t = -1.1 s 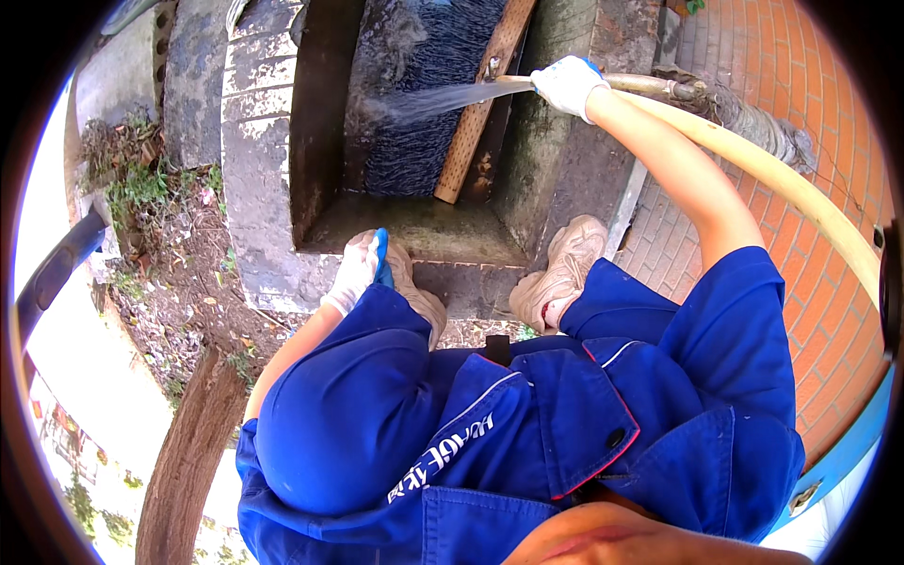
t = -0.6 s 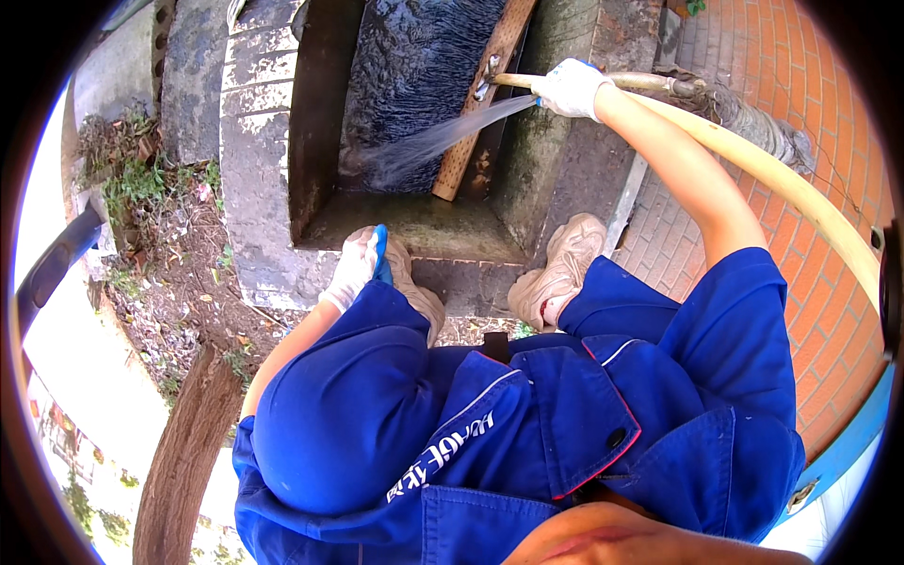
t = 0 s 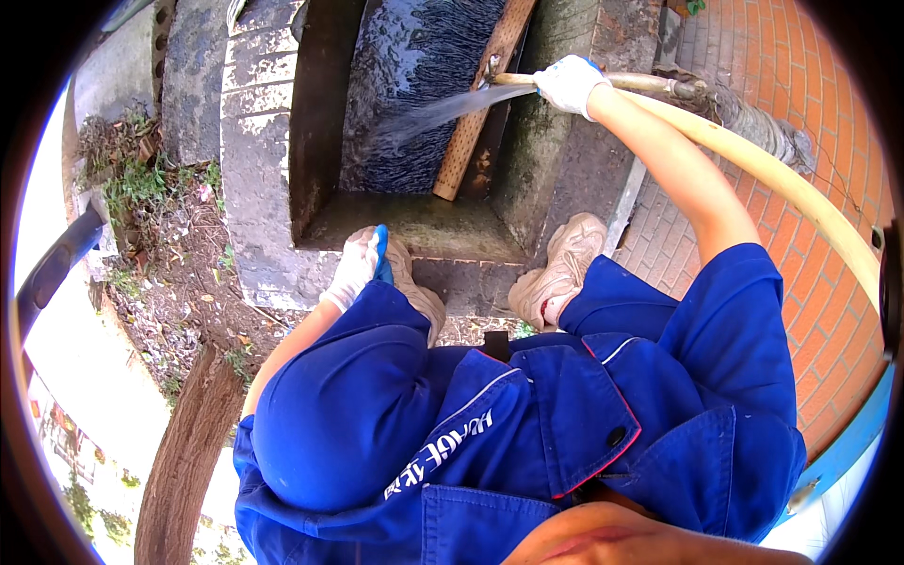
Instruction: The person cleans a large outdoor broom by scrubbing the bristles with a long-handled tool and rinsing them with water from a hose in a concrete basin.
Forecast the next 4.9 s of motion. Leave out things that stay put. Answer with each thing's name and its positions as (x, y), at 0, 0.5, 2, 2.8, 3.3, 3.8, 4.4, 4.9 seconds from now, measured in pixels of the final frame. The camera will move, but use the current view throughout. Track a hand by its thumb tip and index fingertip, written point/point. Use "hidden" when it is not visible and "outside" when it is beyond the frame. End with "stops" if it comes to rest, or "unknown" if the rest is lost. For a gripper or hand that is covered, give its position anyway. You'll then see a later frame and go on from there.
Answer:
right hand: (547, 86)/(541, 83) (556, 57)/(559, 55) (554, 74)/(555, 71) (549, 93)/(551, 88) (540, 93)/(546, 88) (557, 55)/(558, 54) (569, 42)/(570, 43) (572, 35)/(571, 35)

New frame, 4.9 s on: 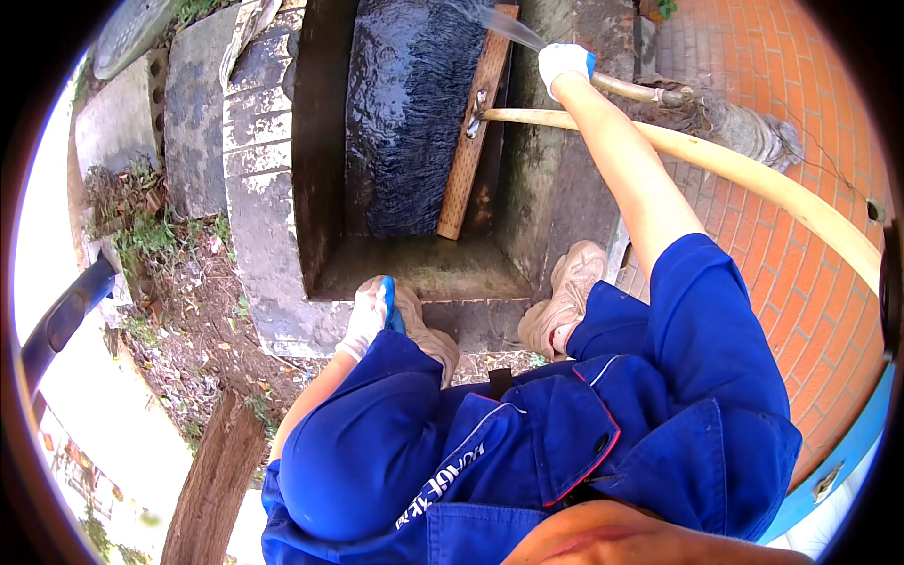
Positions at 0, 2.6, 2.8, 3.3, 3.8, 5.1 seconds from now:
wide broom with wooden handle and dark bristles: (473, 119) (473, 119) (466, 116) (411, 97) (418, 49) (207, 91)
left hand: (387, 282)/(388, 294) (413, 291)/(402, 294) (499, 290)/(470, 274) unknown
right hand: (554, 64)/(554, 64) (800, 235)/(793, 176) (829, 179)/(806, 158) unknown

